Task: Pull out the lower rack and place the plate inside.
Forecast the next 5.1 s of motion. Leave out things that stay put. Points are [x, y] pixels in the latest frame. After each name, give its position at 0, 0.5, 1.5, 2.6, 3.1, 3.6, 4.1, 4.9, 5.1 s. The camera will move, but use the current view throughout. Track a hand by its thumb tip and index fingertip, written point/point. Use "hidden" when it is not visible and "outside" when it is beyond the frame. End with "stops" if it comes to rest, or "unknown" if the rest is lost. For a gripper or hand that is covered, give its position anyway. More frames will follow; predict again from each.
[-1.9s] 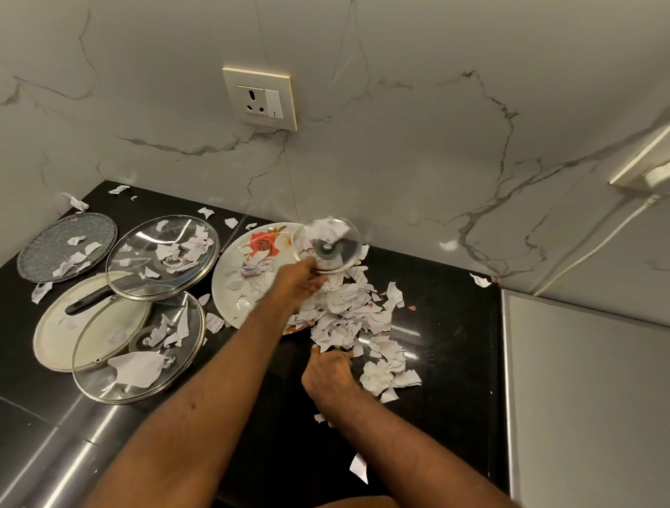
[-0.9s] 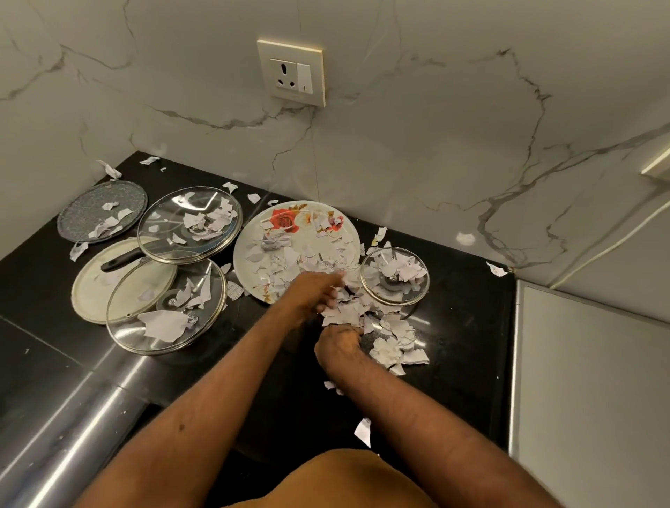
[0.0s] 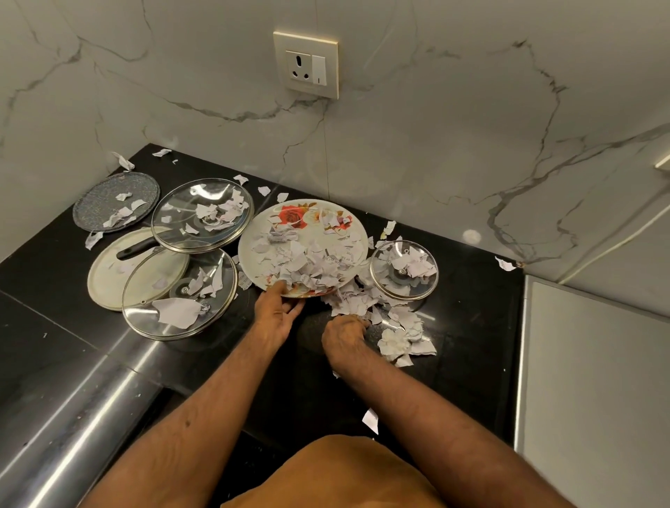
white plate with red roses: [304, 248] [308, 251] [321, 273] [302, 291] [280, 286] [274, 293] [253, 354] outside outside
pile of torn white paper scraps: [308, 262] [313, 259] [307, 260] [389, 276] [376, 236] [379, 261] stops
left hand: [291, 288]/[285, 282] [295, 296]/[291, 283] [263, 280]/[290, 287] [231, 288]/[255, 291] [207, 289]/[235, 294] [197, 291]/[233, 295] [195, 315]/[230, 321] [447, 489]/[448, 495] outside
right hand: [341, 348]/[350, 320] [345, 346]/[346, 325] [275, 307]/[266, 284] [257, 303]/[262, 268] [344, 247]/[364, 226] [369, 249]/[362, 256] [385, 323]/[373, 325] outside outside

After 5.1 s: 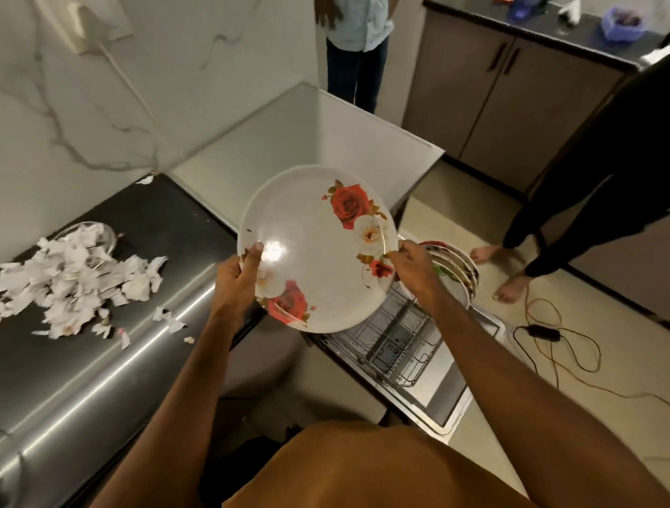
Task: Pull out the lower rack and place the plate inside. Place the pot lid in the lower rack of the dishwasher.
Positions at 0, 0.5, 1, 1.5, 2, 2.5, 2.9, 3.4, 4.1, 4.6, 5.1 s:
white plate with red roses: [318, 249] [419, 261] [442, 272] [437, 288] [441, 284] [436, 287] [434, 285] [444, 269] [434, 266] [434, 266] hidden
left hand: [268, 244]/[277, 255] [372, 249]/[372, 239] [409, 250]/[412, 246] [399, 265]/[408, 267] [408, 263]/[410, 264] [405, 268]/[402, 268] [406, 267]/[404, 265] [421, 270]/[420, 252] [384, 237]/[374, 207] [225, 314]/[195, 291] [74, 458]/[23, 467]
right hand: [391, 257]/[389, 253] [459, 281]/[462, 273] [483, 296]/[478, 294] [472, 317]/[469, 305] [473, 307]/[470, 299] [467, 308]/[464, 303] [464, 306]/[464, 305] [450, 274]/[456, 268] [383, 232]/[381, 208] [213, 311]/[195, 292] [106, 414]/[79, 397]

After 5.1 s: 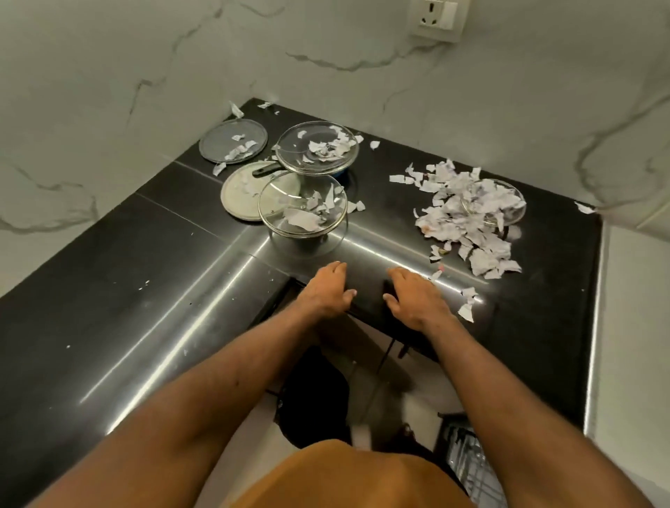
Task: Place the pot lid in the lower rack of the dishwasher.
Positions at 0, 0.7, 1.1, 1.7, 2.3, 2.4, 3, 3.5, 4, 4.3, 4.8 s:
large glass lid with steel rim: [304, 203] [303, 204] [305, 213] [332, 229] [374, 218] [377, 216] [377, 217] [393, 213] [364, 204] [356, 208] [369, 239]
left hand: [355, 290]/[342, 261] [293, 218]/[291, 224] [299, 241]/[293, 238] [322, 251]/[320, 245] [348, 230]/[354, 232] [352, 229]/[358, 231] [359, 227]/[357, 224] [367, 220]/[368, 218] [346, 214]/[343, 210] [331, 220]/[331, 216] [331, 248]/[336, 246]
right hand: [385, 295]/[389, 268] [364, 256]/[368, 225] [365, 255]/[368, 224] [358, 198]/[352, 189] [346, 218]/[345, 200] [351, 217]/[349, 199] [411, 210]/[424, 191] [377, 213]/[378, 190] [395, 213]/[401, 188] [412, 213]/[430, 193] [415, 232]/[432, 223]

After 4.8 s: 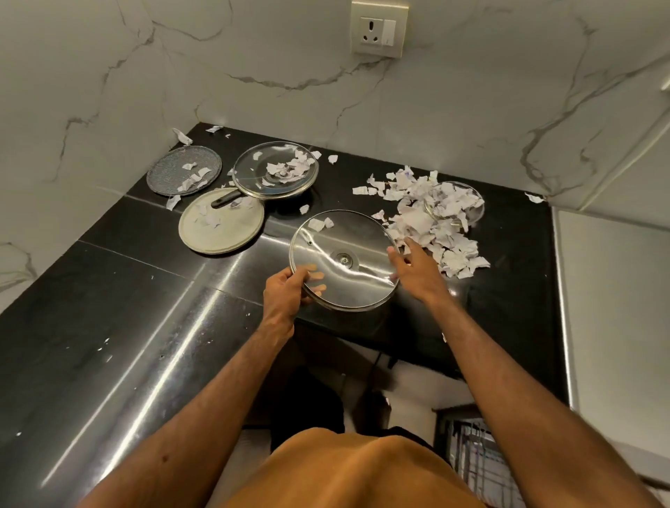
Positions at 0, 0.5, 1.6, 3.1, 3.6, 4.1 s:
large glass lid with steel rim: [344, 260] [395, 304] outside [557, 446] [564, 449] [572, 451]
left hand: [309, 276]/[313, 274] [358, 295]/[363, 302] outside/[489, 506] [536, 447]/[546, 438] unknown
right hand: [390, 249]/[404, 236] [459, 306]/[450, 304] outside [593, 491]/[585, 487] [581, 477]/[576, 477] [588, 492]/[588, 489]

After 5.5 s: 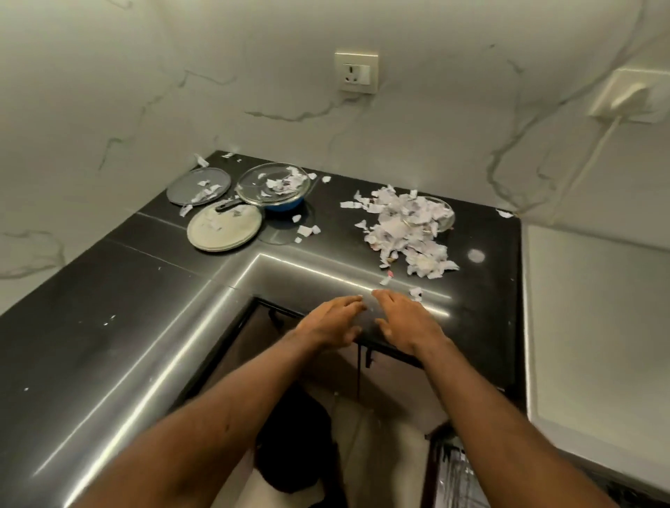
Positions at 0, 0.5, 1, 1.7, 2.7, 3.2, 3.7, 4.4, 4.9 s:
large glass lid with steel rim: [273, 184] [273, 184] [273, 187] [291, 188] [340, 237] [336, 238] [342, 245] [349, 249] [348, 247]
left hand: [354, 322]/[361, 297] [284, 214]/[277, 222] [267, 196]/[268, 204] [278, 204]/[279, 204] [322, 246]/[321, 244] [319, 246]/[317, 244] [325, 248]/[322, 248] stops
right hand: [373, 318]/[371, 287] [345, 283]/[336, 242] [341, 277]/[337, 243] [335, 242]/[346, 226] [367, 235]/[367, 225] [390, 242]/[383, 237] [374, 249]/[379, 247] [351, 249]/[354, 245] [373, 241]/[373, 235]

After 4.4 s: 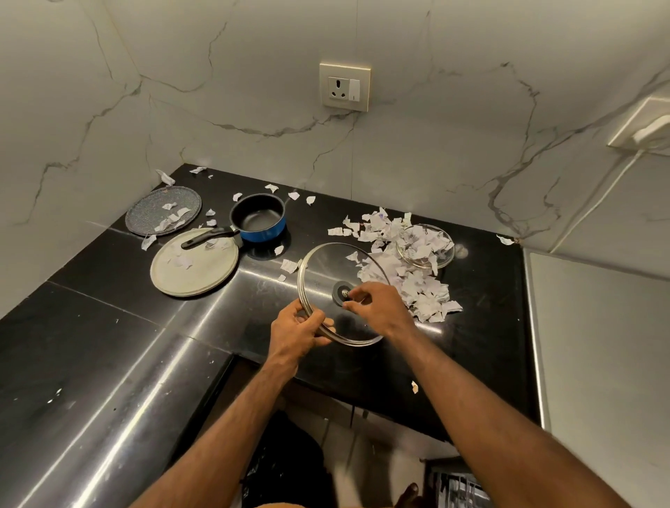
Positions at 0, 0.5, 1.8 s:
large glass lid with steel rim: [343, 293] [338, 292] outside
left hand: [321, 313]/[319, 310] [315, 312]/[315, 309] [410, 506]/outside
right hand: [347, 302]/[350, 296] [372, 292]/[372, 284] outside

